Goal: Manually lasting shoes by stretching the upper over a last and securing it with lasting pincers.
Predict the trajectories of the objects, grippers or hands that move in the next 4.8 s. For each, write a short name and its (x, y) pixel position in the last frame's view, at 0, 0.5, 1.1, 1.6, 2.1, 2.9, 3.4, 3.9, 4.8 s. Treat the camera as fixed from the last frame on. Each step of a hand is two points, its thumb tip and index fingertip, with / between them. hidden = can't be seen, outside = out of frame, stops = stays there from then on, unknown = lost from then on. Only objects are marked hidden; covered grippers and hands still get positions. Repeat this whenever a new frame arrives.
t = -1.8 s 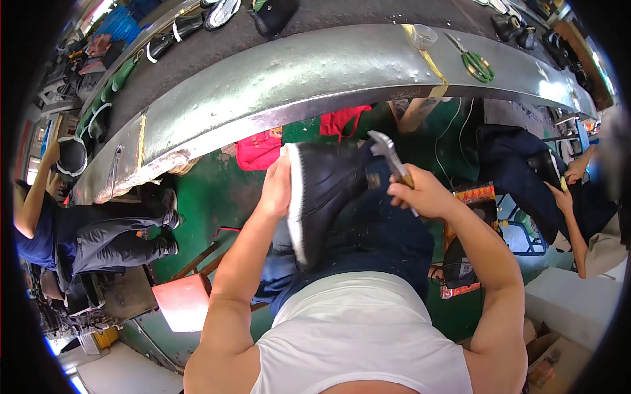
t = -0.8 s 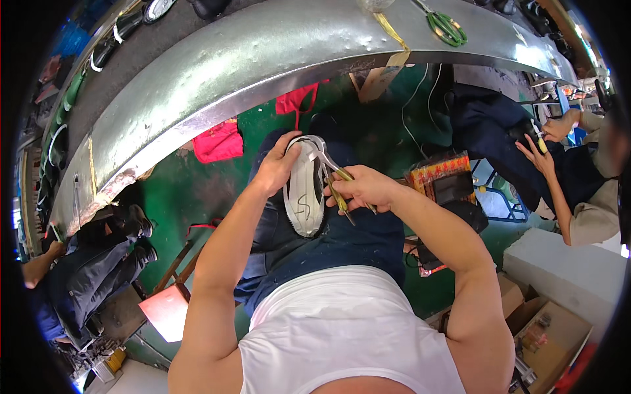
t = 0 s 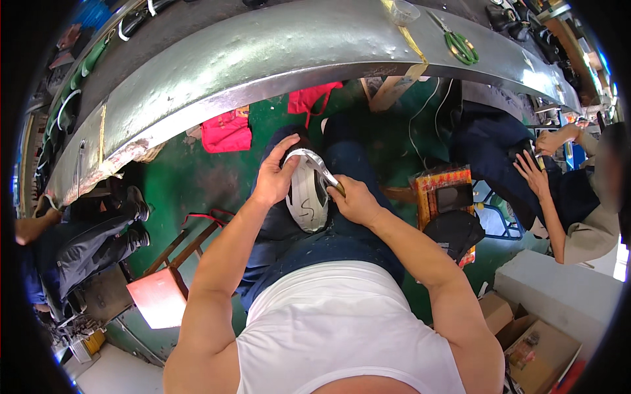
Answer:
metal lasting pincers with olive handles: (327, 175) (349, 199) (333, 152) (371, 174) (386, 168) (360, 192) (362, 165) (363, 194) (357, 193)
black ankle boot on a last: (307, 192) (308, 196) (313, 190) (319, 188) (319, 167) (336, 184) (339, 185) (344, 184) (338, 182)
left hand: (296, 157)/(297, 139) (303, 170)/(298, 148) (314, 157)/(313, 136) (308, 195)/(315, 167) (294, 193)/(300, 153) (322, 175)/(315, 166) (325, 180)/(322, 170) (332, 198)/(324, 201) (338, 181)/(320, 156)
right hand: (329, 189)/(331, 183) (353, 219)/(349, 210) (336, 166)/(343, 168) (368, 179)/(366, 194) (378, 186)/(376, 176) (367, 210)/(362, 214) (365, 191)/(366, 197) (375, 212)/(378, 203) (357, 211)/(364, 209)

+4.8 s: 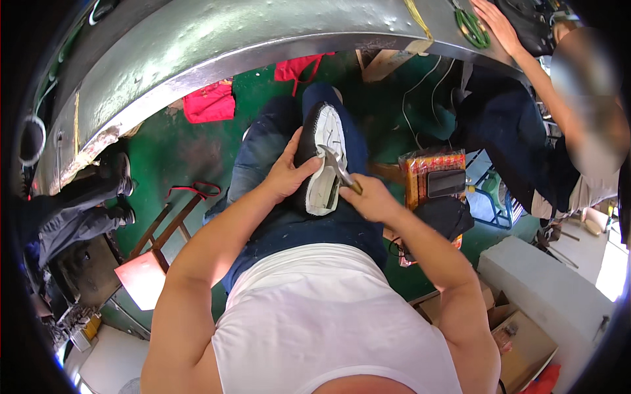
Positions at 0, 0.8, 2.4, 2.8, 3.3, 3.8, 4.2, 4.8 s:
metal lasting pincers with olive handles: (342, 173) (333, 162) (341, 164) (359, 175) (373, 175) (341, 186) (327, 188) (339, 171)
black ankle boot on a last: (322, 160) (319, 157) (322, 160) (320, 158) (314, 160) (306, 164) (310, 166) (319, 162)
left hand: (321, 160)/(304, 131) (312, 161)/(303, 127) (312, 187)/(294, 148) (319, 132)/(298, 125) (209, 125)/(277, 118) (314, 188)/(302, 166) (318, 200)/(305, 166) (325, 200)/(290, 156)
right hand: (341, 193)/(349, 190) (326, 177)/(332, 186) (346, 175)/(356, 178) (356, 185)/(355, 194) (380, 172)/(364, 185) (361, 203)/(353, 181) (348, 199)/(342, 186) (361, 191)/(369, 180)

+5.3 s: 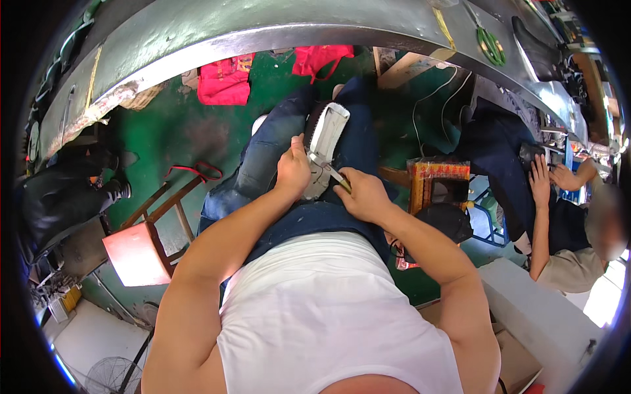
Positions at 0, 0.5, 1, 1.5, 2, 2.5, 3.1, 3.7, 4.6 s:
metal lasting pincers with olive handles: (334, 173) (343, 148) (345, 121) (343, 135) (351, 142) (352, 128) (364, 57) (380, 13) (385, 24)
black ankle boot on a last: (322, 146) (325, 149) (323, 153) (320, 156) (316, 150) (319, 150) (267, 137) outside outside
left hand: (293, 136)/(301, 136) (308, 143)/(303, 125) (318, 154)/(318, 125) (310, 162)/(292, 137) (315, 150)/(295, 136) (306, 181)/(295, 125) (250, 154)/(264, 131) outside outside
right hand: (335, 187)/(340, 178) (353, 165)/(356, 154) (345, 144)/(355, 147) (347, 148)/(358, 153) (348, 154)/(352, 167) (337, 144)/(337, 147) (357, 74)/(376, 65) (382, 20)/(394, 13) (388, 33)/(400, 17)

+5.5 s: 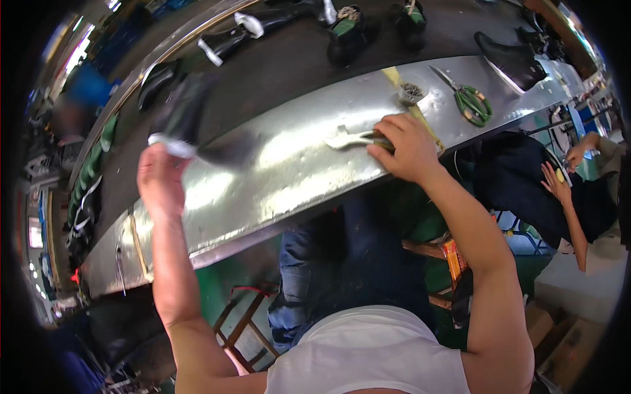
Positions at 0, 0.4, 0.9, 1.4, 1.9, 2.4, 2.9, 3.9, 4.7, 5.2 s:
metal lasting pincers with olive handles: (365, 139) (365, 127) (402, 215) (395, 276) (387, 296) (374, 274) (364, 251) (383, 225) (385, 286) (383, 282)
black ankle boot on a last: (181, 116) (249, 183) (368, 289) (362, 287) (361, 319) (353, 299) (367, 305) (374, 287) (373, 279) (367, 277)
left hand: (159, 149)/(166, 146) (239, 221)/(205, 163) (367, 292)/(339, 265) (360, 247)/(354, 232) (351, 289)/(339, 257) (336, 263)/(336, 245) (364, 308)/(342, 268) (363, 293)/(346, 269) (372, 297)/(345, 271) (340, 274)/(341, 265)
right hand: (373, 152)/(378, 131) (369, 142)/(379, 121) (402, 237)/(403, 231) (400, 295)/(397, 290) (395, 317)/(387, 312) (384, 291)/(385, 286) (369, 254)/(347, 269) (377, 242)/(380, 244) (408, 294)/(402, 279) (393, 290)/(396, 281)

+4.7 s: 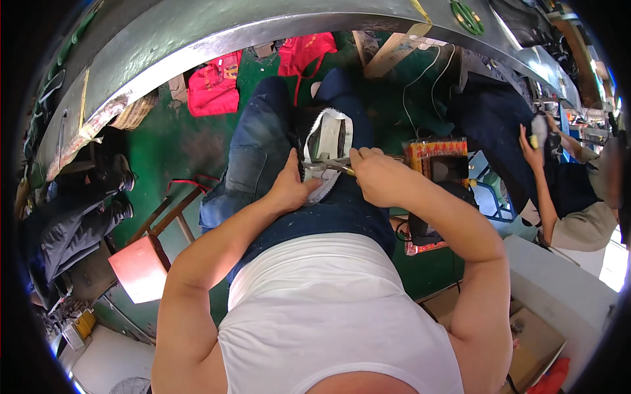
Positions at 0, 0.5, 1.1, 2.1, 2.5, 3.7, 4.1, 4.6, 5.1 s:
metal lasting pincers with olive handles: (337, 164) (335, 163) (339, 146) (337, 139) (332, 159) (363, 164) (351, 165) (335, 152) (349, 134)
left hand: (319, 181)/(293, 148) (287, 146)/(290, 144) (300, 150)/(292, 134) (316, 171)/(306, 140) (310, 172)/(288, 146) (309, 155)/(306, 138) (315, 163)/(316, 156) (297, 138)/(300, 132) (320, 140)/(301, 114)
right hand: (364, 179)/(358, 162) (346, 175)/(351, 166) (353, 159)/(356, 145) (339, 146)/(352, 149) (336, 173)/(345, 176) (364, 186)/(363, 178) (370, 185)/(367, 167) (344, 168)/(351, 166) (355, 143)/(361, 141)

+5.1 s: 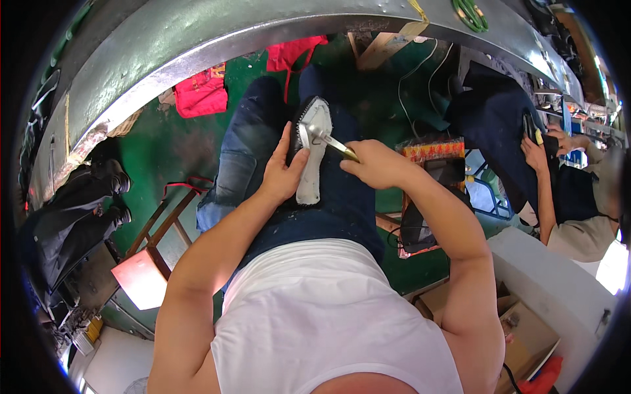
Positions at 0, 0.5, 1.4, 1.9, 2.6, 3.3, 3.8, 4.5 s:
metal lasting pincers with olive handles: (337, 145) (330, 156) (329, 123) (326, 154) (360, 149) (370, 17) outside outside
black ankle boot on a last: (312, 150) (312, 151) (311, 150) (310, 153) (291, 129) (261, 22) (259, 69) (290, 134)
left hand: (307, 150)/(288, 121) (302, 155)/(298, 121) (306, 155)/(292, 122) (307, 173)/(283, 131) (270, 117)/(287, 108) (210, 24)/(269, 20) (193, 109)/(207, 20) (263, 114)/(268, 118)
right hand: (344, 153)/(351, 150) (327, 170)/(326, 179) (330, 134)/(342, 149) (330, 167)/(342, 166) (359, 154)/(350, 165) (370, 36)/(393, 39) (315, 47)/(277, 9) (307, 101)/(287, 110)

